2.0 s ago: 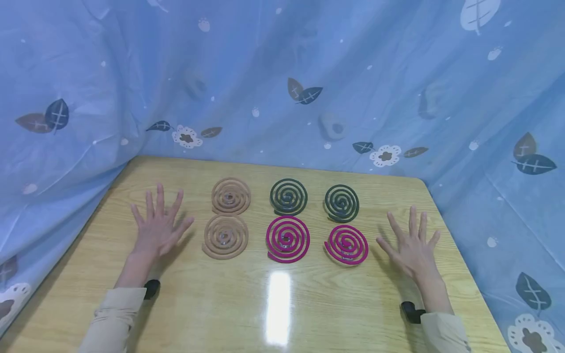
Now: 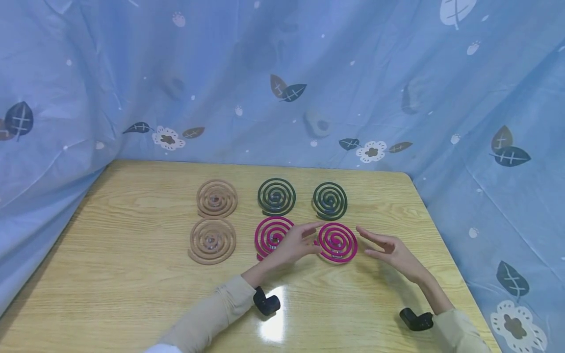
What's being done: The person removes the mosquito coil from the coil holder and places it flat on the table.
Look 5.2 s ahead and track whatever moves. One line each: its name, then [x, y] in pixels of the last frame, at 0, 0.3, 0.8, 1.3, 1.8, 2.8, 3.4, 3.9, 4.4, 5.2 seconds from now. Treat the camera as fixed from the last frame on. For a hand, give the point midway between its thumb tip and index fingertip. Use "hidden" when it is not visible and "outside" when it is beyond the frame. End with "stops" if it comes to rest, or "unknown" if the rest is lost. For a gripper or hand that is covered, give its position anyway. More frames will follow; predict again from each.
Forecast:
magenta mosquito coil: [336, 243] [336, 243] [337, 243] [339, 242] [341, 244] [356, 242] [362, 245] [366, 247] [371, 248] [376, 254]
left hand: [327, 237] [328, 239] [325, 237] [325, 234] [330, 234] [343, 239] [348, 246] [353, 248] [357, 249] [365, 251]
right hand: [365, 242] [361, 243] [358, 243] [359, 245] [366, 245] [378, 246] [385, 248] [391, 250] [395, 254] [401, 258]

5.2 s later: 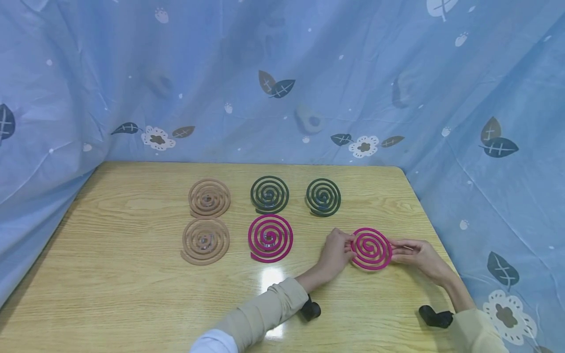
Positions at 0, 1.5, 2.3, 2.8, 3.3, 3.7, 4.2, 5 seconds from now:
left hand: [359, 247] [355, 247] [351, 249] [351, 247] [358, 238] [351, 223] [334, 197] [323, 196]
right hand: [394, 252] [388, 250] [386, 249] [384, 248] [387, 247] [393, 237] [375, 217] [350, 198]

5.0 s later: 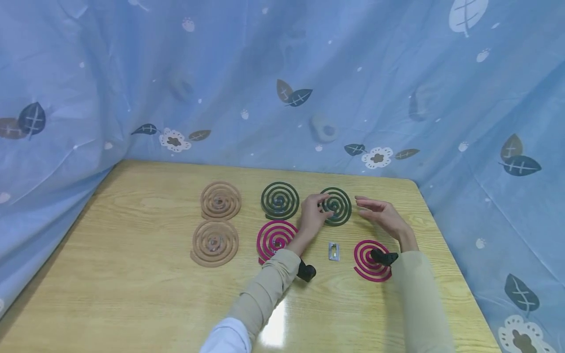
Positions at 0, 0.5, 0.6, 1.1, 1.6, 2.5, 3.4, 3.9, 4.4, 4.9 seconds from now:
dark green mosquito coil: [334, 206] [334, 207] [334, 207] [333, 206] [335, 204] [343, 206] [351, 210] [356, 212] [361, 214] [363, 211]
left hand: [334, 204] [328, 205] [327, 205] [323, 204] [322, 204] [330, 206] [338, 211] [343, 214] [348, 217] [351, 213]
right hand: [361, 208] [354, 205] [355, 205] [353, 207] [356, 205] [364, 208] [373, 213] [378, 216] [383, 219] [386, 218]

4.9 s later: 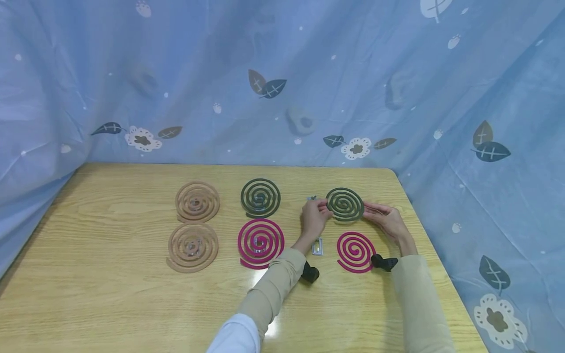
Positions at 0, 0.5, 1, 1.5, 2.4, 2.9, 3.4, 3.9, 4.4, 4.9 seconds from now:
left hand: [333, 206] [330, 206] [330, 206] [331, 206] [330, 208] [335, 207] [329, 224] [304, 244] [250, 250] [240, 245]
right hand: [367, 210] [364, 209] [363, 209] [363, 210] [362, 212] [369, 211] [363, 225] [339, 250] [315, 256] [295, 249]

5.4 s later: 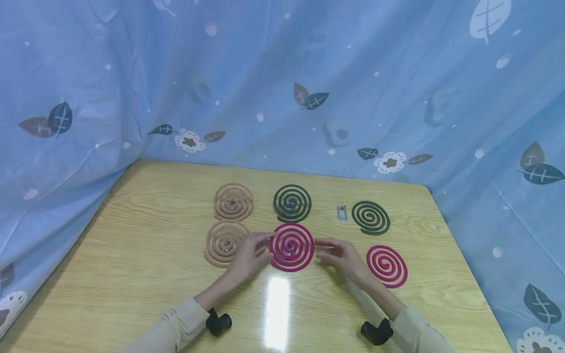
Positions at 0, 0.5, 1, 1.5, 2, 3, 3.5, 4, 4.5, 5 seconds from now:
magenta mosquito coil: [291, 247] [291, 247] [291, 248] [292, 247] [296, 249] [308, 256] [313, 258] [317, 258] [319, 260] [320, 263]
left hand: [275, 246] [274, 244] [274, 244] [274, 246] [278, 251] [291, 258] [296, 260] [299, 260] [302, 262] [302, 265]
right hand: [319, 250] [318, 249] [318, 249] [318, 248] [320, 252] [333, 261] [338, 263] [342, 263] [344, 266] [342, 269]

